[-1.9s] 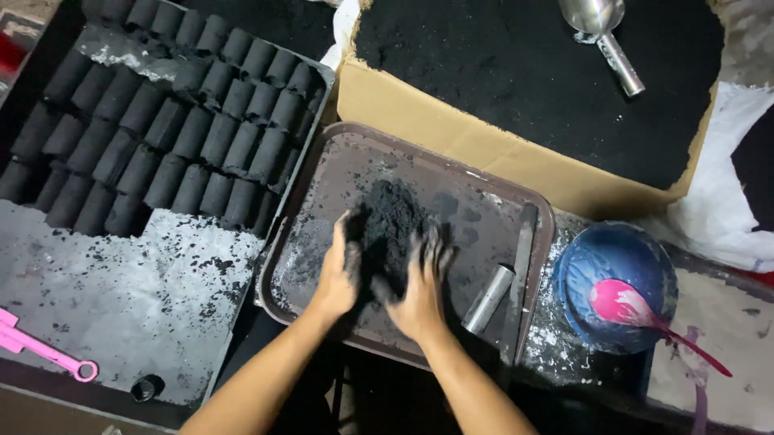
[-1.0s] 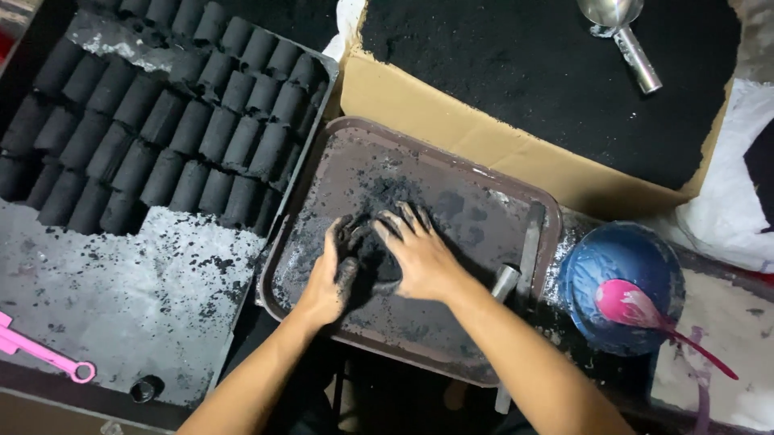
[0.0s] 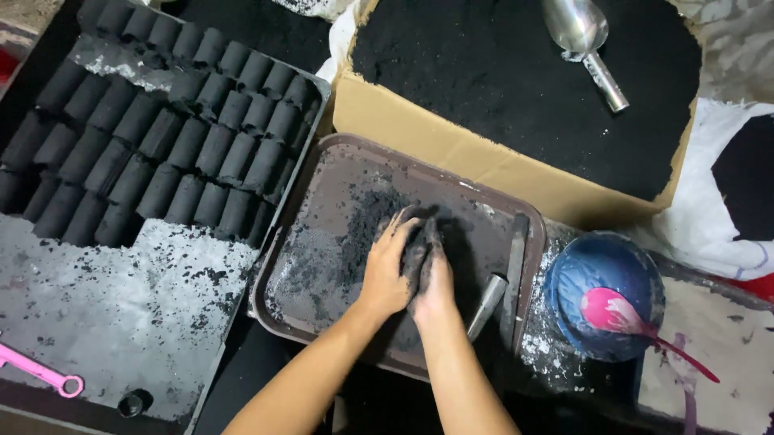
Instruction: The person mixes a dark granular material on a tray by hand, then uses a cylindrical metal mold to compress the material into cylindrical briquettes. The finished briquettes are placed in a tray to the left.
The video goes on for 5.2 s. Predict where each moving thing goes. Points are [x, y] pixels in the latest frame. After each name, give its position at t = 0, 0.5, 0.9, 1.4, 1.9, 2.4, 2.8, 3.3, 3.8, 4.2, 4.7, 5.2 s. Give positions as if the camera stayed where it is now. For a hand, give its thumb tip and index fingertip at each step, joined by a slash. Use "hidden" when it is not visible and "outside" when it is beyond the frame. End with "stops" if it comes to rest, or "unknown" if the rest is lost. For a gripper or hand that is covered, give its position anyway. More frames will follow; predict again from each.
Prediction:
pile of black charcoal mixture: [409, 254] [405, 256] [411, 265] [400, 250] [385, 249] [387, 245] [383, 244] [384, 246] [385, 244] [388, 245] [391, 249] [381, 250]
left hand: [422, 244]/[421, 222] [419, 245]/[420, 245] [415, 275]/[415, 258] [389, 251]/[395, 228] [382, 222]/[364, 207] [365, 245]/[373, 226] [353, 245]/[366, 224] [351, 251]/[362, 233] [352, 241]/[363, 228] [360, 229]/[360, 236] [371, 253]/[380, 234] [364, 235]/[375, 224]
right hand: [403, 228]/[418, 221] [404, 226]/[412, 226] [418, 233]/[421, 236] [418, 235]/[414, 242] [417, 229]/[427, 229] [405, 253]/[408, 224] [406, 261]/[400, 224] [404, 259]/[405, 230] [395, 249]/[402, 228] [408, 244]/[411, 224] [413, 248]/[413, 245] [408, 261]/[389, 229]

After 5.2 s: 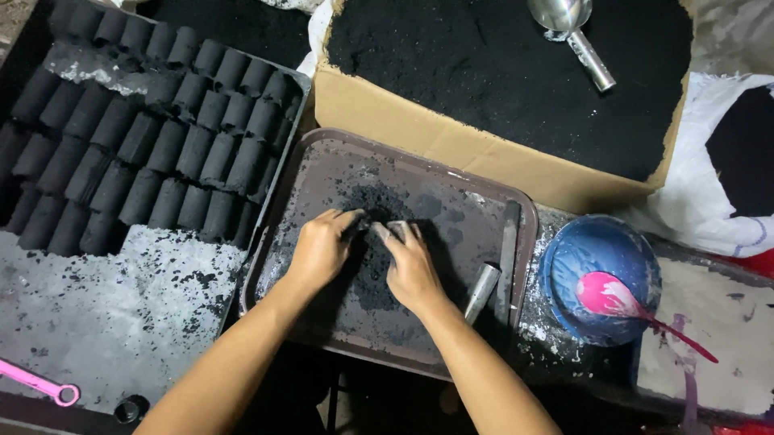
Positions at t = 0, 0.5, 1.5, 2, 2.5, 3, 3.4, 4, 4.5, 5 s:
pile of black charcoal mixture: [368, 245] [371, 243] [368, 237] [376, 242] [374, 244] [374, 246] [376, 243] [365, 232] [366, 230] [365, 238]
left hand: [350, 232]/[360, 219] [379, 229]/[377, 202] [358, 178]/[350, 158] [335, 258]/[326, 219] [352, 242]/[318, 214] [353, 255]/[330, 222] [354, 217]/[361, 190] [333, 204]/[333, 184] [331, 214]/[344, 187] [368, 245]/[363, 209]
right hand: [397, 256]/[375, 224] [377, 251]/[383, 219] [370, 195]/[355, 180] [398, 297]/[419, 272] [421, 252]/[440, 230] [433, 271]/[450, 251] [374, 340]/[372, 287] [357, 280]/[363, 224] [382, 236]/[381, 204] [385, 243]/[366, 215]

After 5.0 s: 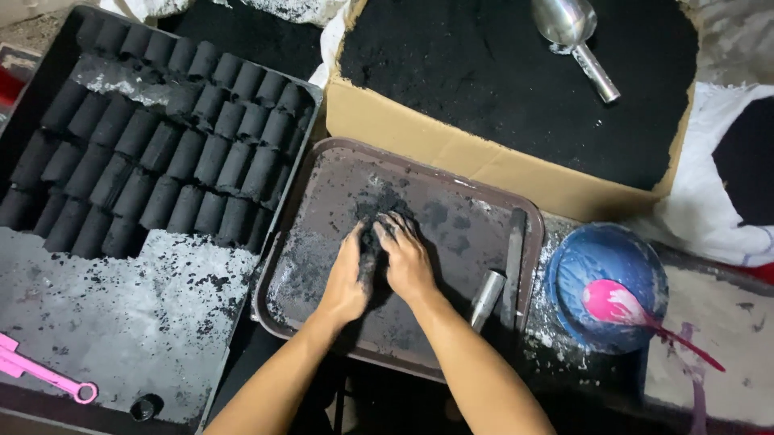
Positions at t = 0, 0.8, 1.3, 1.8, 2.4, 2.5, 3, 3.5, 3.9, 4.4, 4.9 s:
pile of black charcoal mixture: [373, 244] [381, 239] [378, 238] [384, 233] [380, 241] [386, 242] [380, 250] [377, 250] [389, 238] [386, 247] [370, 239]
left hand: [376, 251]/[371, 216] [346, 237]/[340, 210] [333, 245]/[326, 215] [351, 202]/[364, 180] [361, 200]/[378, 192] [347, 211]/[380, 202] [358, 286]/[381, 232] [353, 265]/[376, 227] [352, 243]/[375, 212] [375, 239]/[378, 220] [364, 240]/[365, 214]
right hand: [392, 249]/[374, 222] [406, 224]/[407, 194] [407, 236]/[401, 208] [377, 277]/[410, 240] [364, 280]/[398, 227] [389, 247]/[417, 221] [387, 278]/[386, 230] [392, 257]/[392, 216] [392, 238]/[398, 210] [401, 218]/[404, 212] [377, 244]/[392, 208]

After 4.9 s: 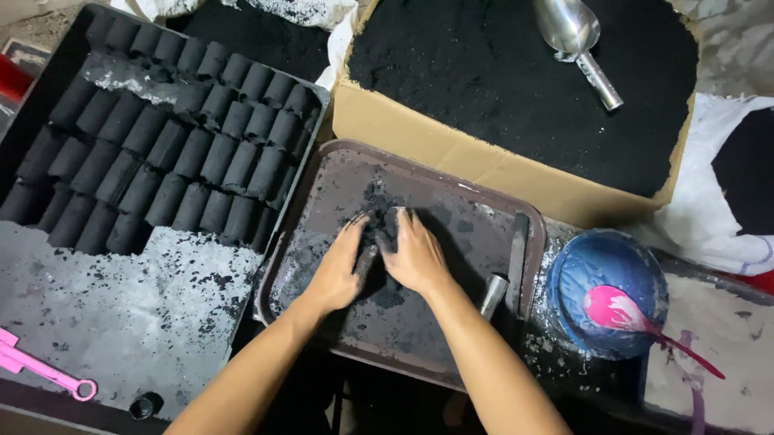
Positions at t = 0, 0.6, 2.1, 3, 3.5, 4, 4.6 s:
pile of black charcoal mixture: [377, 242] [373, 242] [395, 246] [384, 245] [383, 246] [385, 238] [378, 251]
left hand: [373, 241]/[373, 216] [371, 255]/[360, 226] [391, 191]/[402, 179] [339, 253]/[337, 226] [309, 250]/[329, 219] [253, 199]/[304, 147] [214, 209]/[256, 146]
right hand: [383, 246]/[399, 211] [390, 259]/[378, 220] [432, 228]/[444, 205] [425, 236]/[430, 221] [388, 356]/[392, 298] [331, 315]/[338, 275] [276, 292]/[284, 243]

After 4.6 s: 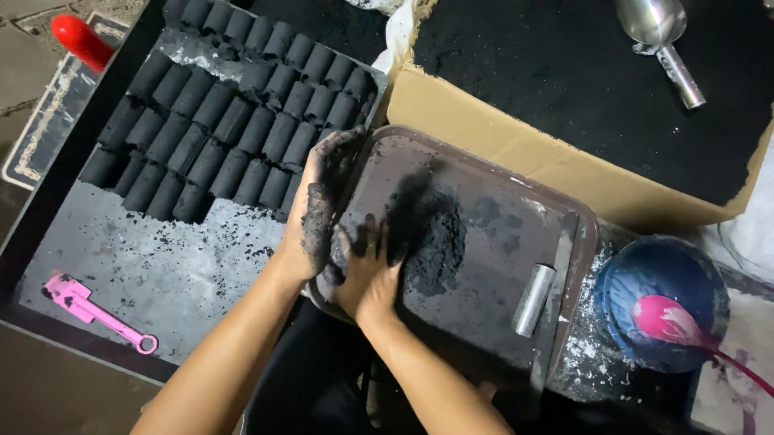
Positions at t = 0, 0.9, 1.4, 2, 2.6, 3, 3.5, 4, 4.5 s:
pile of black charcoal mixture: [429, 239] [432, 238] [424, 234] [423, 232] [431, 226] [429, 231] [432, 236] [424, 227] [421, 223]
left hand: [310, 183]/[341, 125] [309, 220]/[330, 177] [371, 257]/[371, 235] [395, 284]/[408, 208] [430, 235]/[414, 195] [445, 203]/[458, 188] [447, 203]/[459, 188] [436, 197]/[449, 180] [422, 205]/[438, 180]
right hand: [328, 270]/[338, 224] [370, 259]/[370, 214] [442, 319]/[441, 293] [438, 284]/[455, 225] [444, 256]/[480, 230] [445, 234]/[464, 205] [462, 243]/[496, 209] [442, 221]/[458, 198] [442, 225]/[461, 203]

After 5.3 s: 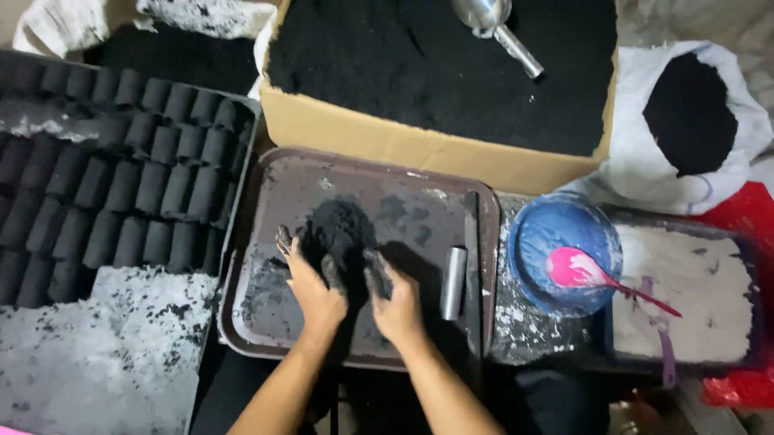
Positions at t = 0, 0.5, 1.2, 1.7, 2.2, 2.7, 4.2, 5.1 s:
cylindrical metal mold: [453, 283] [453, 283] [453, 283] [469, 264] [430, 291] [431, 294] [419, 290] [412, 256]
left hand: [328, 258]/[296, 234] [366, 312]/[363, 297] [362, 278]/[357, 269] [354, 323]/[359, 273] [367, 340]/[374, 297] [387, 353]/[406, 312] [384, 353]/[405, 322] [334, 265]/[353, 240]
right hand: [360, 272]/[365, 262] [376, 293]/[402, 254] [391, 313]/[385, 293] [454, 298]/[478, 261] [434, 340]/[448, 304] [416, 346]/[417, 313] [424, 322]/[431, 311] [421, 290]/[425, 277]

